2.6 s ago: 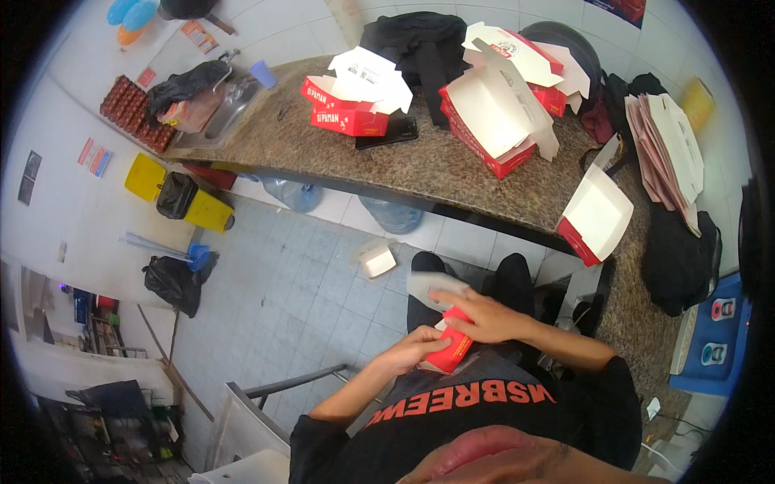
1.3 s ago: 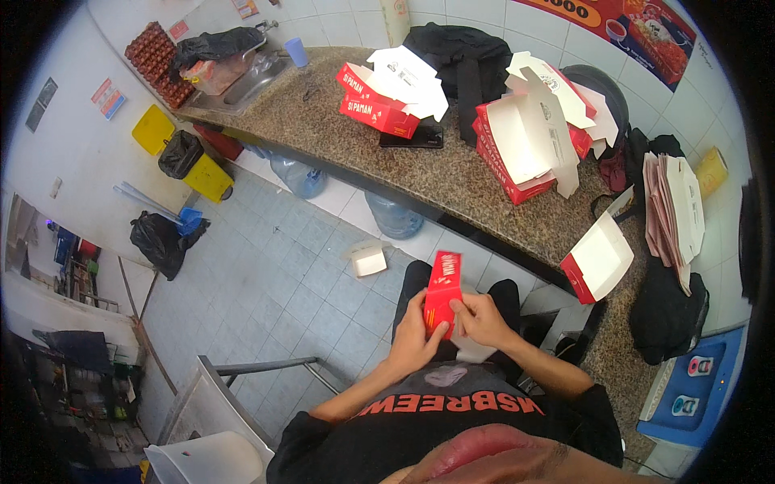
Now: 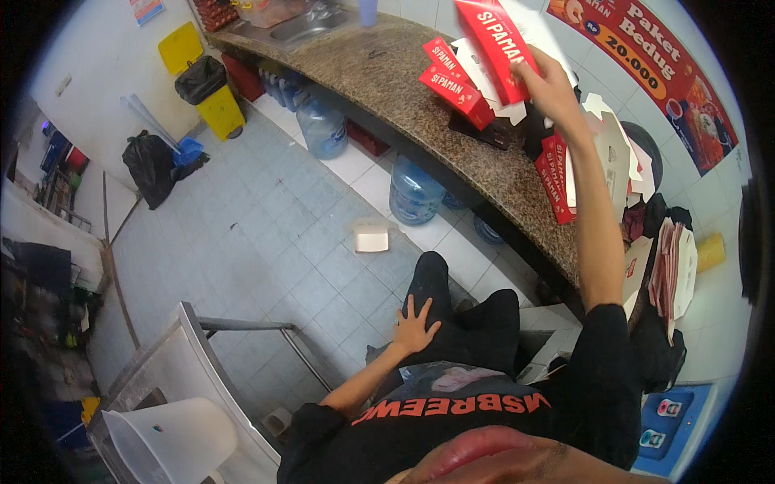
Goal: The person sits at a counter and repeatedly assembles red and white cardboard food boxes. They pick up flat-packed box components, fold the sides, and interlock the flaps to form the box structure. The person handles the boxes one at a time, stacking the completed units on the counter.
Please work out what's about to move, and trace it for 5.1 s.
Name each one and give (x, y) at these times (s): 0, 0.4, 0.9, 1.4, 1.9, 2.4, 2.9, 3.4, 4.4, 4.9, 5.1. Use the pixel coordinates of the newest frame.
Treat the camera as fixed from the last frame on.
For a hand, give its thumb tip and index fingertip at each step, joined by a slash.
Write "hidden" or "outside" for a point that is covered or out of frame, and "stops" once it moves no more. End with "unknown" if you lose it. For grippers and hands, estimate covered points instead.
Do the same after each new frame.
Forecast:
red and white cardboard food box: (503, 46) (488, 104) stops
red and white cardboard food box: (372, 237) (372, 237) (372, 237) (372, 237) (372, 237) (372, 237) (373, 241) (417, 245) (686, 208) (659, 253) (659, 253)
left hand: (438, 321)/(426, 295) (444, 321)/(428, 292) (433, 295)/(414, 261) (435, 257)/(428, 255) (454, 230)/(451, 233) (450, 218)/(447, 218) (436, 209)/(432, 212) (388, 242)/(379, 240) (386, 316)/(374, 298) (380, 317)/(368, 300) (377, 318)/(366, 300)
right hand: (516, 66)/(517, 53) (492, 220)/(494, 212) (468, 301)/(489, 278) (432, 276)/(437, 273) (389, 272)/(391, 268) (392, 267)/(390, 261) (382, 257)/(383, 251) (425, 277)/(425, 273) (672, 248)/(682, 237) (678, 282)/(686, 283) (675, 282)/(680, 284)

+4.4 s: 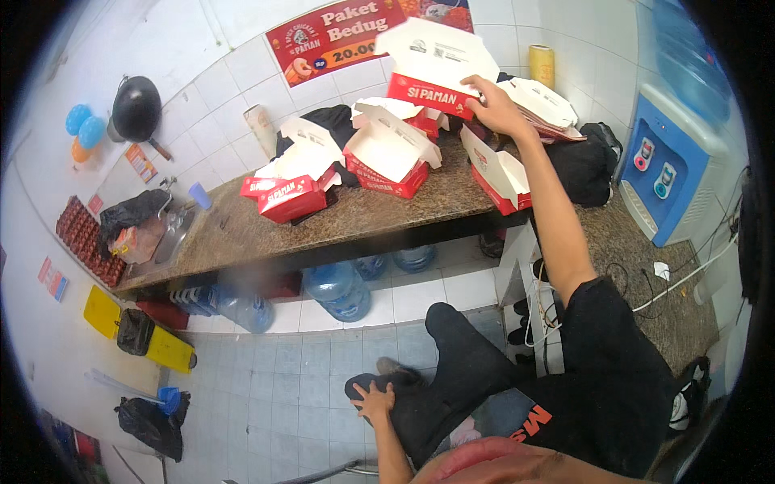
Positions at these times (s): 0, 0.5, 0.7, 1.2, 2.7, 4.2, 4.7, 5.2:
red and white cardboard food box: (434, 75) (461, 122) stops
red and white cardboard food box: hidden (522, 98) (522, 98) (523, 103) (532, 103) (284, 156) (373, 422) (368, 427)
left hand: (391, 385)/(372, 383) (388, 391)/(370, 389) (387, 393)/(368, 390) (383, 399)/(366, 395) (382, 403)/(364, 400) (361, 379)/(318, 374) (385, 437)/(381, 438) (394, 421)/(397, 419)
right hand: (468, 103)/(466, 89) (533, 111)/(541, 102) (536, 114)/(542, 110) (532, 115)/(545, 114) (546, 96)/(548, 98) (382, 184)/(353, 181) (399, 395)/(393, 396) (400, 413)/(390, 408)

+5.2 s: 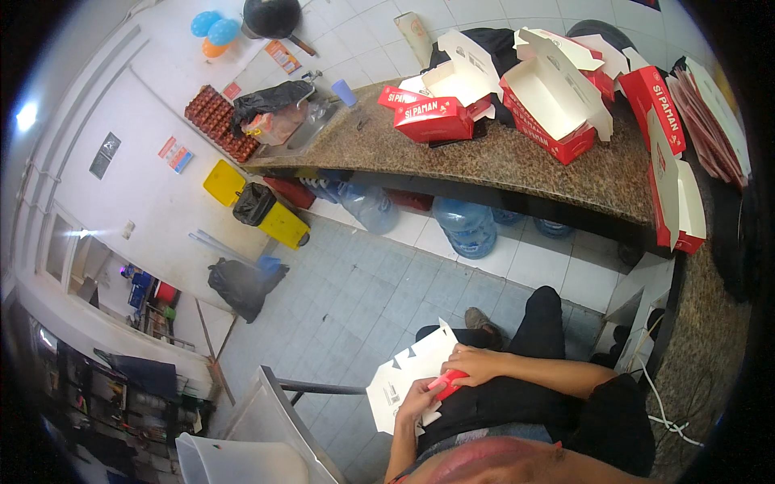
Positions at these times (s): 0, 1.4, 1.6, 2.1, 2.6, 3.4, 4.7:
red and white cardboard food box: (415, 378) (453, 326) (456, 319) (451, 330) (449, 325) (414, 346) (417, 383)
left hand: (443, 383)/(447, 382) (428, 358)/(411, 339) (428, 358)/(409, 340) (425, 354)/(403, 338) (423, 354)/(398, 340) (382, 367)/(389, 371) (429, 392)/(431, 387)
right hand: (451, 382)/(446, 371) (441, 334)/(439, 323) (443, 338)/(447, 327) (436, 347)/(437, 335) (421, 352)/(419, 340) (461, 360)/(453, 360) (438, 368)/(435, 364)

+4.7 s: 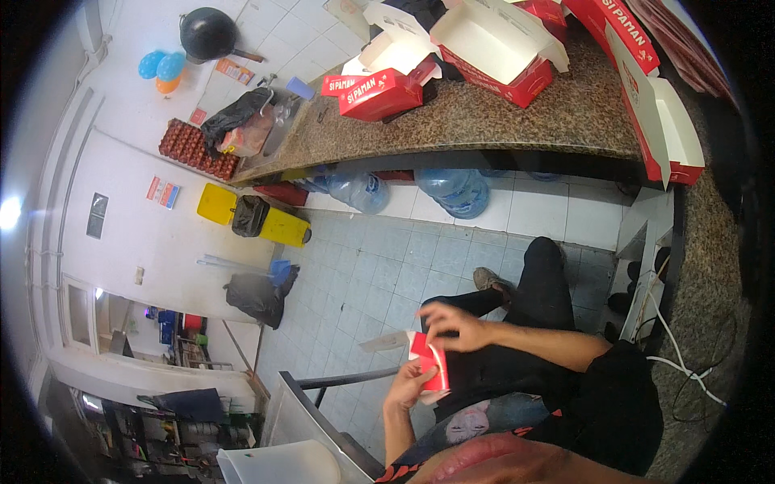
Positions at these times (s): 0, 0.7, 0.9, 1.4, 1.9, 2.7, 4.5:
red and white cardboard food box: (421, 361) (439, 361) (442, 369) (425, 330) (424, 314) (422, 316) outside
left hand: (437, 367)/(439, 361) (458, 375)/(463, 372) (462, 375)/(466, 371) (427, 355)/(431, 353) (454, 346)/(445, 332) (433, 319)/(407, 304) (455, 334)/(448, 330)
right hand: (437, 344)/(433, 340) (440, 356)/(440, 355) (443, 365)/(443, 363) (445, 330)/(447, 326) (451, 344)/(455, 335) (441, 315)/(440, 308) unknown

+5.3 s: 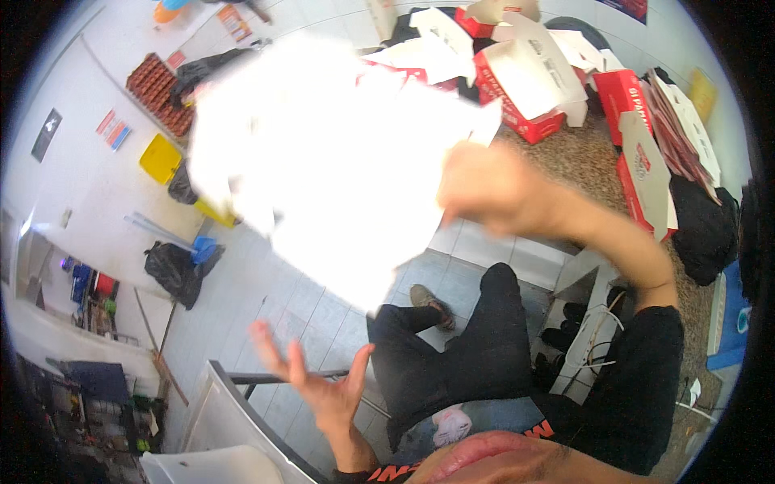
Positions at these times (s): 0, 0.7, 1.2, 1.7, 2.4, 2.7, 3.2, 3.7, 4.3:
red and white cardboard food box: (339, 163) (387, 344) (374, 352) (351, 309) (395, 310) (385, 318) (372, 320) (390, 338) (391, 360)
left hand: (358, 344)/(297, 337) (401, 357)/(401, 358) (402, 355)/(404, 360) (356, 339)/(346, 333) (373, 340)/(345, 328) (351, 341)/(335, 329) (339, 344)/(351, 344) (401, 385)/(401, 375) (415, 362)/(420, 360)
right hand: (463, 205)/(444, 206) (427, 342)/(417, 340) (407, 346)/(410, 341) (375, 351)/(379, 348) (378, 342)/(379, 325) (377, 342)/(365, 337) (420, 333)/(415, 332) (422, 360)/(418, 356) (406, 355)/(390, 351)

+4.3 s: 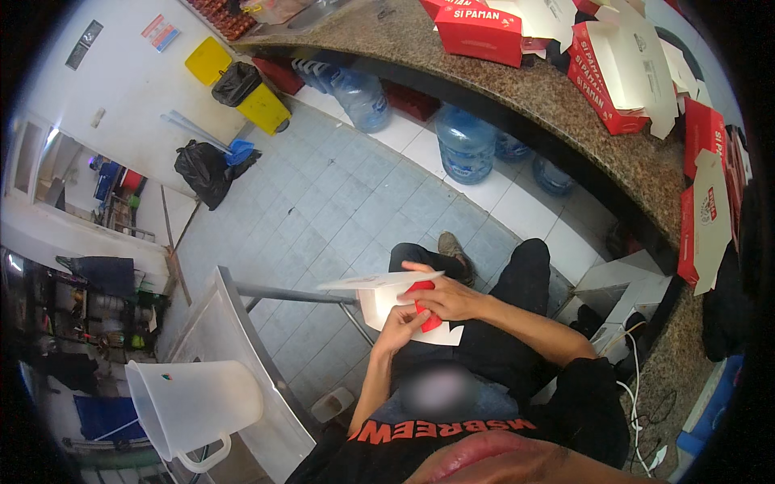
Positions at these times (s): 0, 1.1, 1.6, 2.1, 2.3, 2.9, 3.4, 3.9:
red and white cardboard food box: (406, 305) (417, 254) (436, 265) (439, 273) (437, 265) (426, 257) (391, 145) (527, 5)
left hand: (428, 314)/(433, 313) (398, 289)/(398, 285) (431, 291)/(426, 270) (422, 266)/(406, 243) (423, 263)/(406, 242) (413, 263)/(392, 242) (410, 273)/(389, 255) (415, 291)/(404, 277)
right hand: (422, 304)/(408, 296) (439, 263)/(437, 258) (438, 296)/(449, 293) (441, 240)/(448, 240) (440, 246)/(449, 244) (420, 261)/(427, 262) (423, 180)/(410, 149) (535, 33)/(540, 30)

